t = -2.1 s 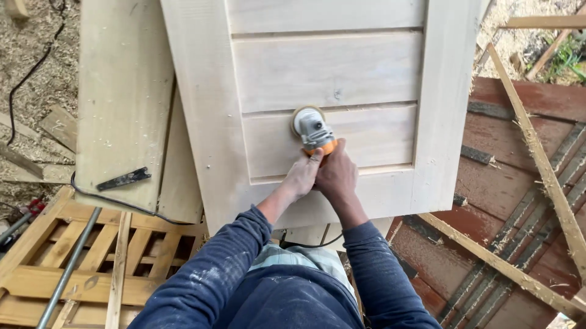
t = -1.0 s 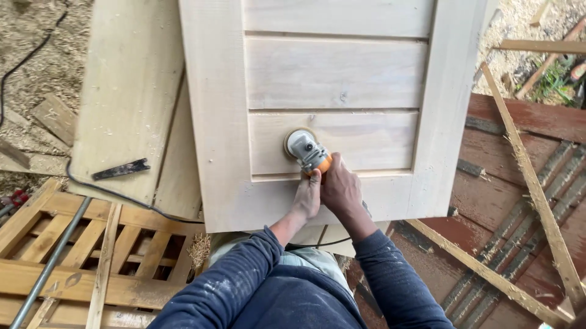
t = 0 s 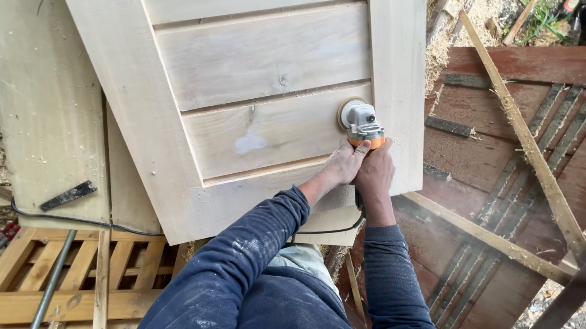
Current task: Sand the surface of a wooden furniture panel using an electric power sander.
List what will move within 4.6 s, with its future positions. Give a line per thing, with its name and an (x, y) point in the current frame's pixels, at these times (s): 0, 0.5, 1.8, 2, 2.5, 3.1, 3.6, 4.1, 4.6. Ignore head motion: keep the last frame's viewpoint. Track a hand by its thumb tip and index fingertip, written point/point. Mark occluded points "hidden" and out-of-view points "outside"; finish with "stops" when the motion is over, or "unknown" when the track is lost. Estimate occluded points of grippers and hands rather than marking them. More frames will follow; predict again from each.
orange and grey electric disc sander: (365, 132) (364, 127) (276, 146) (325, 138) (264, 155) (310, 150) (237, 215) (225, 215) (226, 219)
left hand: (367, 139)/(351, 145) (367, 132)/(351, 133) (277, 157)/(290, 148) (326, 143)/(326, 155) (267, 169)/(280, 157) (310, 158)/(313, 158) (237, 232)/(256, 217) (230, 228)/(247, 223) (228, 234)/(244, 216)
right hand: (354, 146)/(378, 144) (355, 140)/(373, 142) (276, 166)/(296, 146) (312, 157)/(340, 148) (266, 177)/(285, 160) (302, 166)/(323, 158) (233, 236)/(253, 222) (214, 235)/(238, 224) (226, 240)/(245, 223)

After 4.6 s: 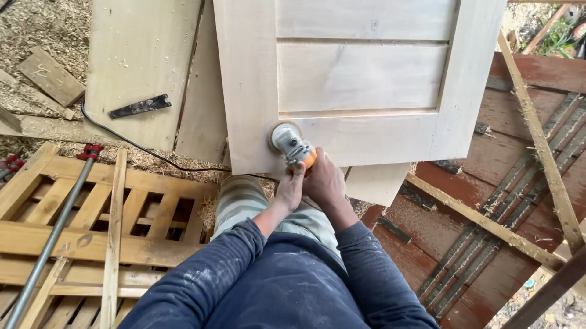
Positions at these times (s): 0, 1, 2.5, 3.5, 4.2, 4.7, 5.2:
orange and grey electric disc sander: (298, 153) (300, 140) (321, 140) (379, 143) (440, 145) (446, 145) (436, 158)
left hand: (302, 165)/(308, 157) (305, 151)/(314, 143) (324, 152)/(330, 139) (384, 152)/(384, 148) (452, 154)/(425, 175) (455, 152)/(432, 160) (447, 170)/(425, 169)
right hand: (298, 171)/(317, 158) (303, 157)/(322, 144) (318, 161)/(335, 147) (373, 162)/(393, 153) (436, 157)/(446, 158) (441, 154)/(451, 155) (436, 169)/(442, 170)

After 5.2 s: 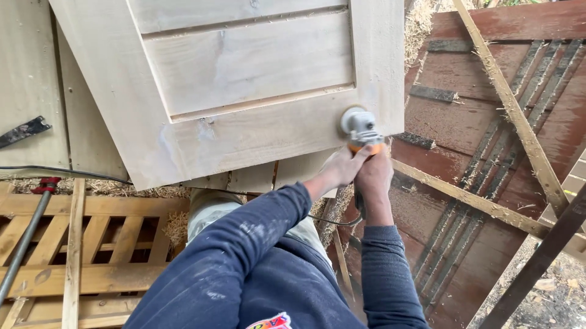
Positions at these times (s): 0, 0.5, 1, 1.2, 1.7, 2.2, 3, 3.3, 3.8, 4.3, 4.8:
orange and grey electric disc sander: (364, 137) (361, 150) (377, 159) (365, 159) (374, 127) (373, 161) (274, 135) (219, 149) (185, 158) (189, 134) (200, 157)
left hand: (374, 149)/(361, 151) (368, 160)/(360, 159) (385, 169)/(370, 170) (374, 166)/(362, 169) (381, 136)/(365, 140) (379, 173)/(365, 172) (277, 144)/(287, 151) (224, 160)/(246, 160) (190, 174)/(206, 159) (193, 146)/(220, 140) (204, 169)/(225, 160)
right hand: (363, 149)/(374, 150) (357, 162)/(370, 160) (368, 168)/(381, 169) (362, 167)/(374, 167) (370, 135)/(381, 136) (362, 174)/(378, 173) (267, 155)/(289, 146) (220, 176)/(239, 156) (197, 184)/(206, 160) (197, 155)/(211, 138) (207, 174)/(220, 160)

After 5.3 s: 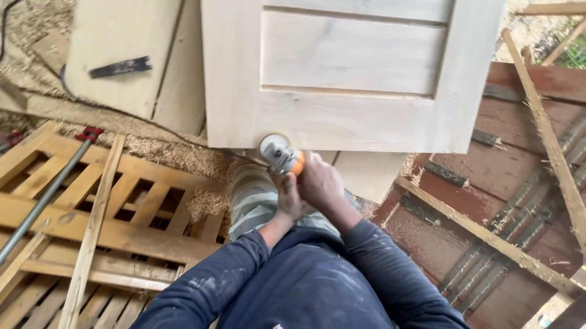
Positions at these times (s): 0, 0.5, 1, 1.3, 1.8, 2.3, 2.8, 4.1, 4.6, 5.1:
orange and grey electric disc sander: (286, 160) (349, 165) (423, 171) (420, 154) (299, 142) (325, 152) (398, 157) (331, 142) (416, 147) (371, 126)
left hand: (292, 174)/(295, 162) (350, 179)/(353, 177) (431, 179)/(422, 179) (428, 162)/(403, 174) (303, 158)/(304, 152) (326, 167)/(331, 170) (404, 168)/(397, 170) (332, 157)/(342, 164) (421, 159)/(411, 169) (375, 134)/(372, 151)
right hand: (294, 173)/(308, 159) (341, 184)/(363, 173) (418, 181)/(430, 186) (415, 163)/(426, 167) (302, 160)/(320, 147) (326, 169)/(345, 157) (393, 171)/(410, 171) (329, 165)/(351, 149) (408, 163)/(424, 163) (365, 144)/(383, 144)

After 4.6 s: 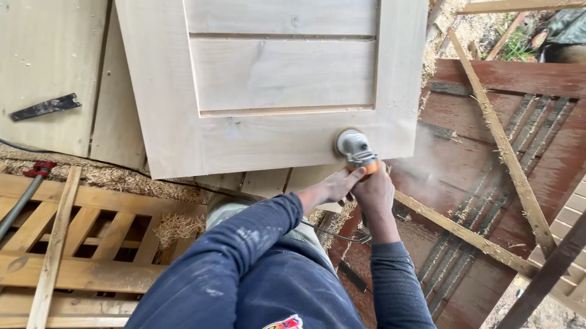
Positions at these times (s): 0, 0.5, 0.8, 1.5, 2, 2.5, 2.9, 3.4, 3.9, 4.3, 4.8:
orange and grey electric disc sander: (361, 156) (315, 140) (231, 139) (323, 138) (372, 136) (244, 132) (256, 141) (360, 138) (317, 156) (229, 138) (103, 79)
black power cord: (201, 187) (201, 187) (201, 187) (201, 187) (201, 187) (201, 187) (201, 187) (201, 187) (201, 187) (246, 201) (88, 183)
left hand: (365, 168)/(362, 177) (317, 149)/(323, 162) (230, 150)/(251, 145) (326, 144)/(331, 152) (381, 143)/(359, 170) (241, 142)/(258, 143) (256, 151)/(275, 153) (363, 144)/(359, 165) (319, 163)/(318, 177) (217, 163)/(238, 175) (45, 199)/(59, 186)
right hand: (355, 173)/(370, 170) (311, 159)/(328, 157) (233, 161)/(255, 145) (316, 155)/(338, 149) (360, 149)/(369, 151) (245, 158)/(267, 141) (258, 164)/(278, 148) (351, 157)/(362, 157) (312, 170)/(330, 169) (225, 163)/(241, 144) (90, 73)/(102, 65)

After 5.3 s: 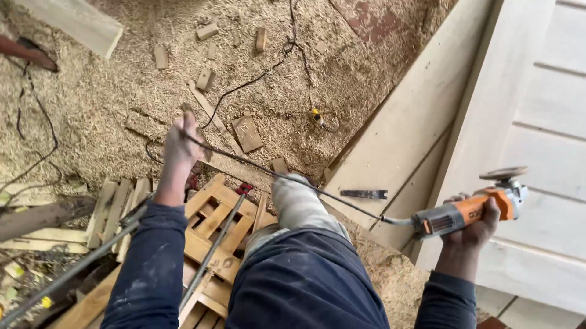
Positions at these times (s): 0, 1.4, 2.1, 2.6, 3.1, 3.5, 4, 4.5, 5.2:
orange and grey electric disc sander: (476, 208) (483, 120) (507, 88) (476, 172) (433, 240) (480, 153) (497, 89) (495, 74) (485, 91)
black power cord: (266, 170) outside (422, 131) stops
left hand: (188, 110)/(201, 126) outside outside outside outside outside outside outside outside
right hand: (494, 201)/(477, 192) (476, 109)/(483, 141) (495, 77)/(502, 103) (466, 158)/(469, 188) (434, 224)/(423, 251) (470, 141)/(476, 169) (482, 80)/(493, 107) (481, 68)/(495, 91) (472, 80)/(483, 104)

